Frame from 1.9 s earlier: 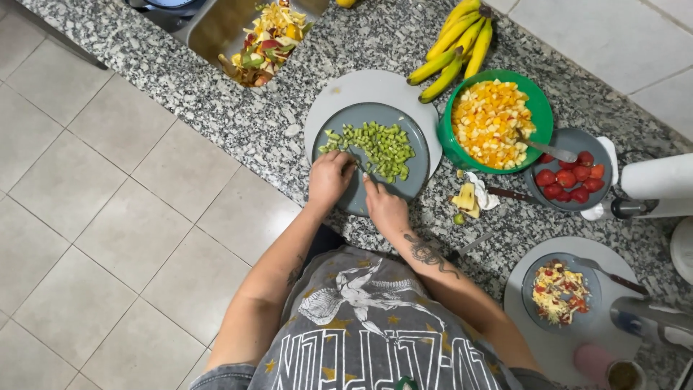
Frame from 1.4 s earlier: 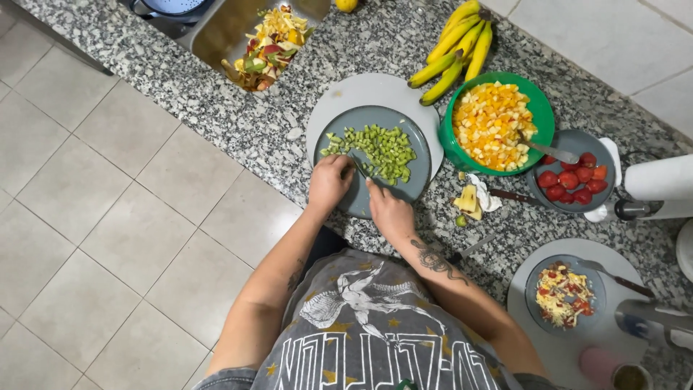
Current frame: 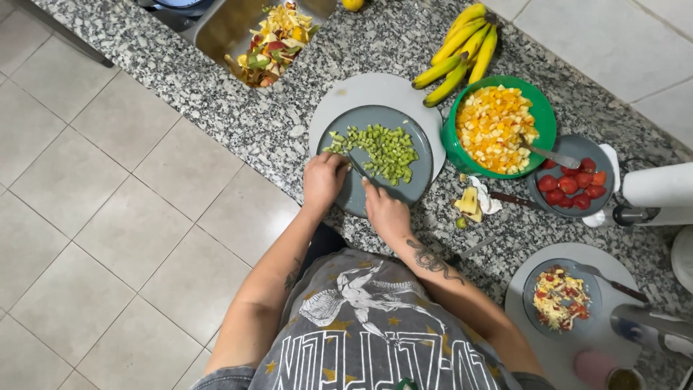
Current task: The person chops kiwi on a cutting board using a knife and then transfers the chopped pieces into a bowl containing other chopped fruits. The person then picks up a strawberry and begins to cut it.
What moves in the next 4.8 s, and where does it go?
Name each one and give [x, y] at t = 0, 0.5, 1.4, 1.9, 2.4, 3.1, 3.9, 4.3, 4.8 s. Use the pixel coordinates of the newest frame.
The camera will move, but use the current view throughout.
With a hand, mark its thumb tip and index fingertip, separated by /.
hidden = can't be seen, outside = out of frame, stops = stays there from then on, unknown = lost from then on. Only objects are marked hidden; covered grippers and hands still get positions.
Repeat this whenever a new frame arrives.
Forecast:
large dark gray plate: [376, 161] [376, 161] [376, 161] [376, 161] [378, 162] [471, 142] [482, 146] stops
yellow-handled knife: [362, 172] [370, 172] [378, 175] [428, 197] [434, 177] [502, 179] [556, 164] [505, 144] [548, 149]
chopped green kiwi: [380, 148] [380, 148] [380, 148] [380, 148] [383, 148] [481, 124] [512, 117] [517, 120] [557, 130]
left hand: [350, 168]/[345, 162] [344, 170]/[341, 163] [365, 176]/[369, 172] [324, 172]/[316, 169] [331, 182]/[333, 167] [425, 168]/[430, 148] [448, 168]/[450, 152] stops
right hand: [370, 198]/[366, 183] [378, 197]/[374, 183] [385, 197]/[381, 184] [428, 215]/[431, 219] [433, 192]/[424, 202] [514, 203]/[516, 186] [563, 182]/[564, 173] [520, 170]/[518, 157] [553, 168]/[554, 160]

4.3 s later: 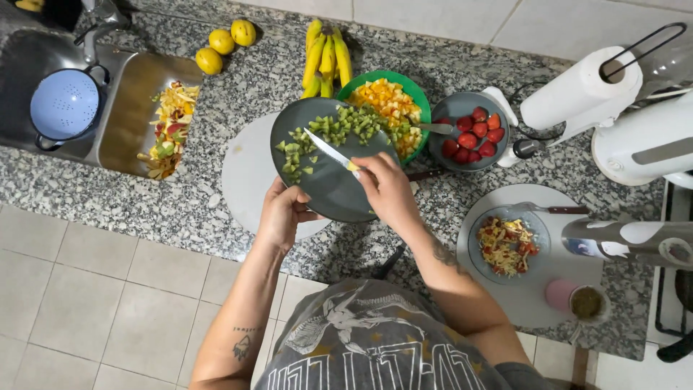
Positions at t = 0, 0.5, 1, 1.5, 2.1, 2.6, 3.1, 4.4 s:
large dark gray plate: [335, 159] [330, 159] [328, 160] [323, 162] [327, 164] [337, 167] [333, 167] [320, 159]
yellow-handled knife: [337, 156] [387, 137] [389, 142] [391, 152] [386, 144] [334, 152] [360, 140] [374, 183]
chopped green kiwi: [339, 130] [373, 126] [383, 120] stops
left hand: [304, 197]/[304, 180] [300, 198]/[299, 180] [296, 201]/[294, 183] [291, 204]/[291, 185] [293, 206]/[293, 186] [305, 207]/[305, 188] [304, 206]/[304, 187] [289, 203]/[288, 183]
right hand: [361, 173]/[354, 161] [399, 152]/[397, 144] [400, 154]/[398, 145] [409, 169]/[406, 159] [396, 156]/[394, 146] [351, 169]/[347, 159] [371, 155]/[364, 145] [398, 199]/[388, 191]

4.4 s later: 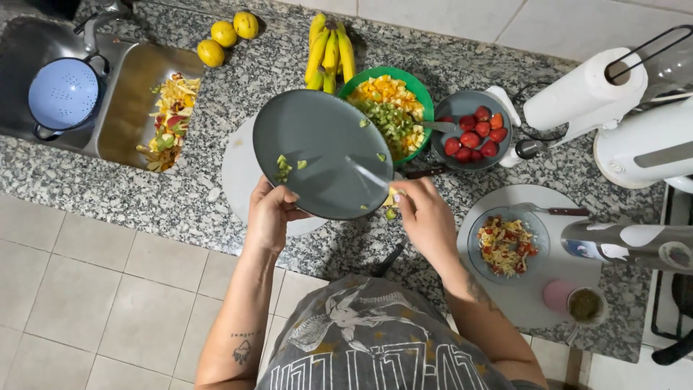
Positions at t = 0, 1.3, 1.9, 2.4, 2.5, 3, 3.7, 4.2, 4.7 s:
large dark gray plate: [323, 154] [330, 150] [324, 151] [268, 192] [253, 199] [228, 203] [238, 206] [243, 202] [244, 203]
yellow-handled knife: [377, 180] [324, 166] [393, 141] [402, 124] [407, 112] [368, 141] [384, 102] [387, 155] [410, 129]
left hand: [291, 197]/[291, 178] [303, 195]/[300, 178] [294, 197]/[292, 178] [238, 245]/[235, 226] [225, 253]/[220, 235] [207, 254]/[199, 241] [215, 257]/[207, 245] [219, 253]/[211, 241] [225, 255]/[217, 241]
right hand: [400, 196]/[391, 188] [351, 182]/[343, 172] [406, 154]/[401, 145] [415, 132]/[409, 124] [422, 123]/[415, 115] [380, 157]/[372, 145] [400, 111]/[395, 105] [407, 167]/[399, 159] [420, 145]/[416, 131]

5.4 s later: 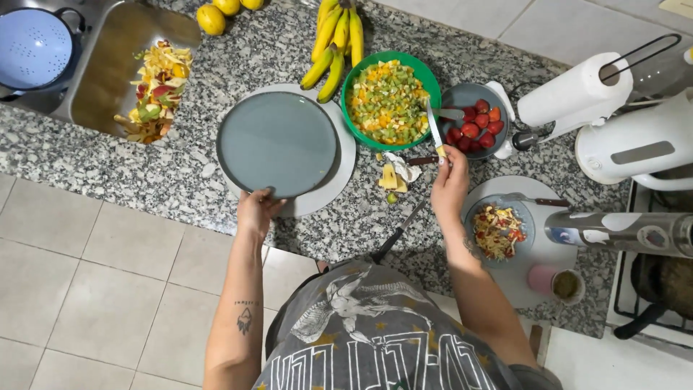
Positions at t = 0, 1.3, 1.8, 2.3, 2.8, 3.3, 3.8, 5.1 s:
yellow-handled knife: [435, 134] [453, 175] [425, 205] [503, 154] [472, 109] [473, 108] [492, 186] [486, 151]
left hand: [267, 191]/[253, 182] [289, 139]/[285, 137] [360, 62]/[357, 33] [321, 85]/[312, 65] [270, 153]/[265, 144] [292, 158]/[288, 148] [288, 184]/[285, 173] [386, 174]/[386, 152]
right hand: [446, 158]/[447, 148] [449, 197]/[444, 205] [426, 218]/[430, 222] [472, 157]/[485, 163] [457, 128]/[470, 128] [455, 129]/[469, 125] [470, 209]/[477, 206] [413, 164]/[457, 157]

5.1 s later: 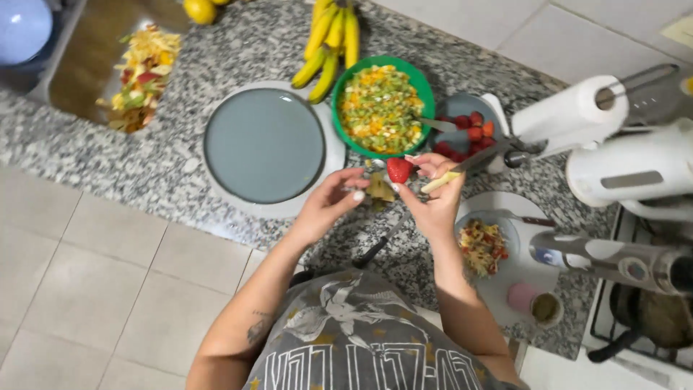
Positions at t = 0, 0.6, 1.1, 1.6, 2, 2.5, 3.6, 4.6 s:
yellow-handled knife: [463, 168] [349, 185] [399, 191] [418, 194] [378, 207] [294, 197] [263, 187] [245, 176]
red strawberry: [400, 170] [266, 194] [219, 165] [227, 169] [235, 172] [238, 179] [246, 179] [244, 179]
left hand: [364, 195]/[363, 170] [266, 193]/[264, 181] [204, 181]/[199, 168] [223, 188]/[214, 159] [240, 184]/[236, 162] [244, 196]/[228, 166] [254, 188]/[236, 172] [252, 188]/[236, 173]
right hand: [391, 182]/[435, 174] [313, 212]/[330, 211] [384, 213]/[393, 215] [398, 219]/[413, 221] [393, 191]/[371, 202] [310, 213]/[304, 197] [271, 209]/[258, 195] [265, 199]/[248, 184]

